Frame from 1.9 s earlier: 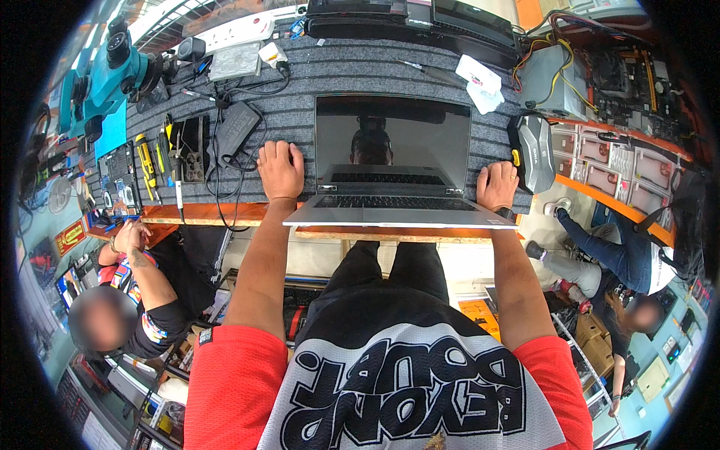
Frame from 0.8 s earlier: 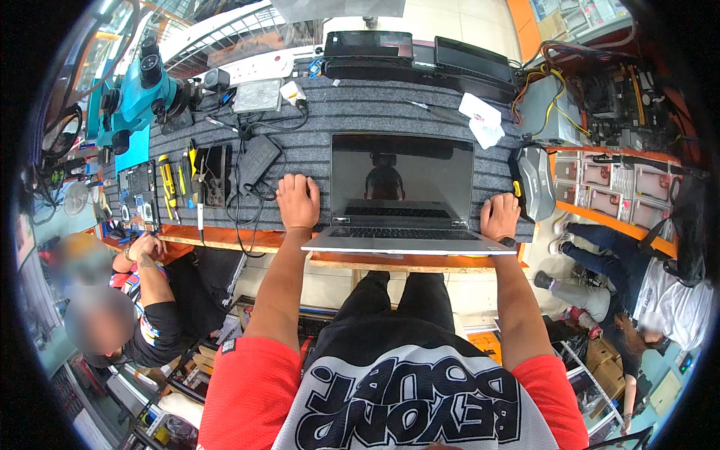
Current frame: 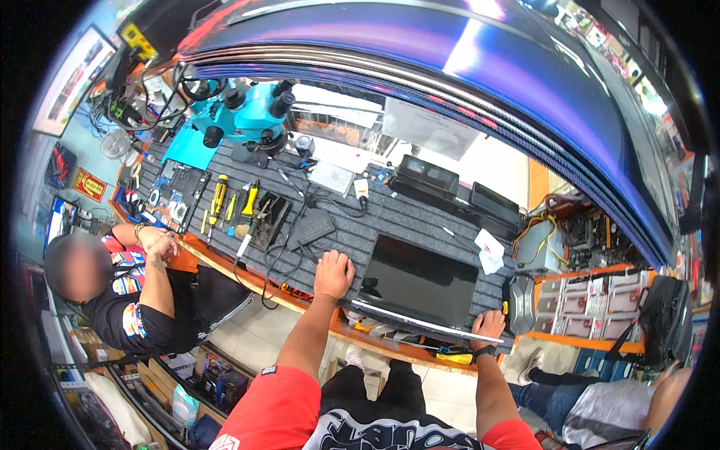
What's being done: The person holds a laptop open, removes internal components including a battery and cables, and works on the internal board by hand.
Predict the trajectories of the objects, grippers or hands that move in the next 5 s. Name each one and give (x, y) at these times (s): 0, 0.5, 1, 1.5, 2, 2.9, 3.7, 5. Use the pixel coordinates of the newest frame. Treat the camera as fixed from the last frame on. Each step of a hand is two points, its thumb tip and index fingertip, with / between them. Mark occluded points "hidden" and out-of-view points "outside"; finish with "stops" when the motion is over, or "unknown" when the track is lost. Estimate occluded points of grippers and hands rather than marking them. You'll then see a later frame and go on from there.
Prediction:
left hand: (350, 262)/(344, 263) (348, 262)/(343, 263) (344, 262)/(338, 264) (344, 259)/(338, 262) (343, 257)/(336, 262) (367, 404)/(363, 394) (390, 360)/(386, 351) (385, 211)/(384, 207)

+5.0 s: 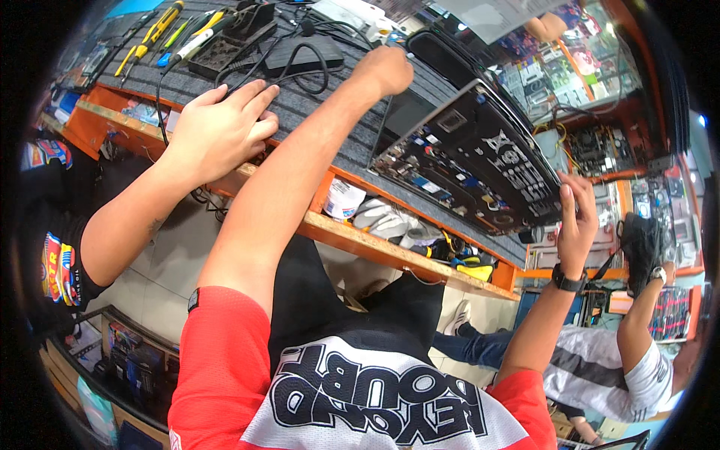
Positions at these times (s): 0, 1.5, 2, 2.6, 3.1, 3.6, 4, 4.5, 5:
silver laptop: (467, 157) (434, 193) (395, 203) (427, 209) (423, 211) (419, 214) (417, 213) (409, 217) (371, 227)
left hand: (406, 64)/(397, 65) (401, 60)/(401, 66) (398, 58)/(398, 63) (380, 49)/(381, 50) (402, 55)/(401, 56) (415, 59)/(416, 60) (413, 57)/(413, 58) (381, 44)/(380, 41) (376, 40)/(377, 37)
right hand: (565, 188)/(562, 175) (521, 282)/(535, 263) (568, 304)/(574, 281) (536, 301)/(526, 287) (514, 278)/(507, 262) (500, 265)/(497, 253) (499, 264)/(495, 250) (495, 267)/(493, 245) (506, 259)/(514, 253)

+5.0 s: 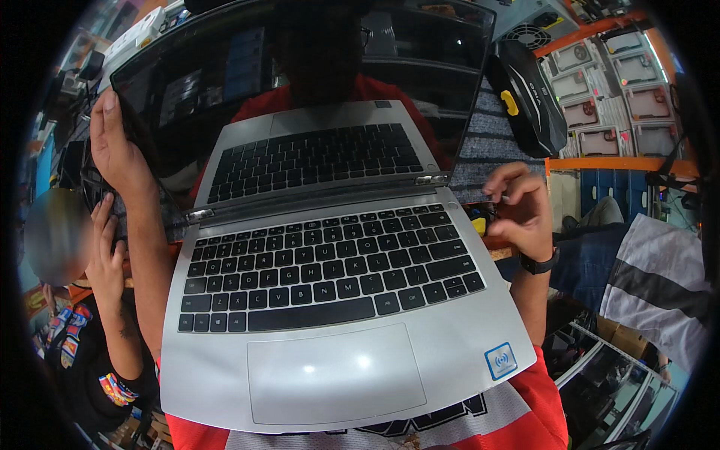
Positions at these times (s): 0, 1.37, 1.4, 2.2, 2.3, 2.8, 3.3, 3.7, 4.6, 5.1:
silver laptop: (315, 208) (319, 203) (317, 204) (315, 205) (315, 204) (296, 214) (251, 239) (262, 232) (311, 200) (311, 206)
left hand: (107, 105)/(117, 87) (108, 105)/(115, 87) (107, 106)/(114, 88) (108, 105)/(117, 85) (107, 105)/(116, 86) (114, 96)/(127, 81) (124, 86)/(144, 67) (129, 82)/(144, 66) (115, 121)/(146, 101) (300, 359)/(300, 291)
right hand: (491, 218)/(507, 200) (468, 227)/(459, 205) (467, 227)/(458, 205) (467, 218)/(462, 189) (469, 214)/(467, 185) (508, 229)/(506, 206) (536, 363)/(537, 323) (527, 362)/(534, 322) (528, 370)/(524, 323) (518, 371)/(513, 321)

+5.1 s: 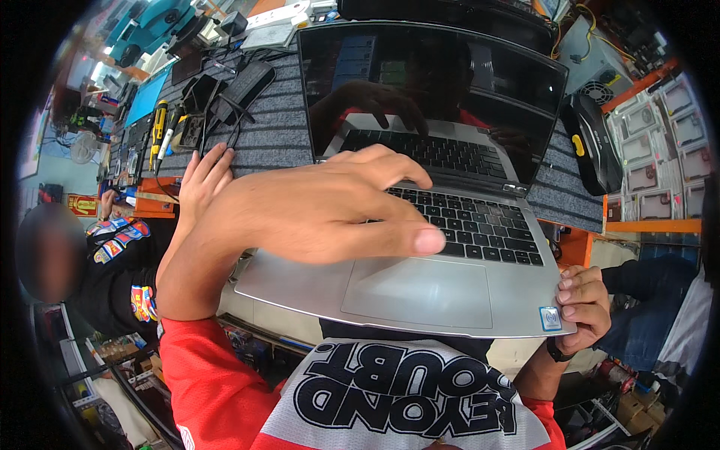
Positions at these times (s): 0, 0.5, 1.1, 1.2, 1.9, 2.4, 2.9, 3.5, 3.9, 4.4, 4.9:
silver laptop: (425, 180) (416, 184) (420, 184) (419, 184) (425, 183) (427, 184) (419, 183) (412, 179) (413, 179) (411, 178) (409, 176)
left hand: (418, 243)/(408, 229) (291, 208)/(348, 211) (407, 235)/(434, 223) (409, 232)/(436, 220) (268, 106)/(297, 101) (286, 108)/(301, 108) (289, 106)/(304, 106) (295, 104)/(309, 113) stops
right hand: (561, 357)/(561, 312) (553, 363)/(557, 318) (552, 368)/(555, 331) (550, 369)/(554, 332) (546, 365)/(549, 324) (544, 363)/(549, 322) (553, 351)/(557, 319) (563, 352)/(559, 322) (557, 361)/(554, 328) (551, 374)/(552, 314) (556, 377)/(555, 314)

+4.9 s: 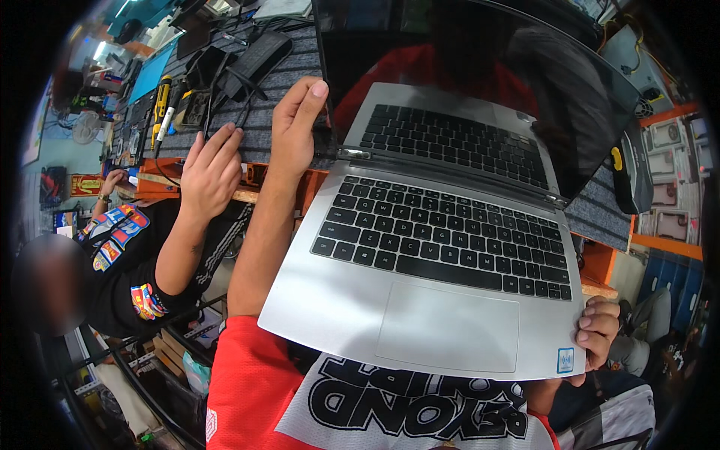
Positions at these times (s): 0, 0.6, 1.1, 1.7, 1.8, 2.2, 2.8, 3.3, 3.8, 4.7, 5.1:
silver laptop: (456, 180) (459, 182) (468, 182) (479, 186) (478, 185) (482, 185) (483, 184) (482, 188) (470, 185) (454, 181) (455, 180)
left hand: (318, 84)/(333, 94) (318, 81)/(333, 91) (314, 81)/(327, 90) (306, 84)/(319, 86) (306, 84)/(319, 86) (307, 83)/(320, 89) (306, 83)/(318, 90) (298, 87)/(313, 80) (307, 84)/(313, 102) (325, 80)/(335, 103) (325, 80)/(333, 102)
right hand: (569, 399)/(578, 335) (581, 396)/(586, 328) (589, 392)/(589, 325) (581, 393)/(583, 325) (581, 393)/(583, 326) (585, 386)/(584, 325) (585, 365)/(582, 324) (566, 397)/(573, 328) (563, 395)/(572, 327) (591, 385)/(590, 317) (599, 381)/(596, 312)

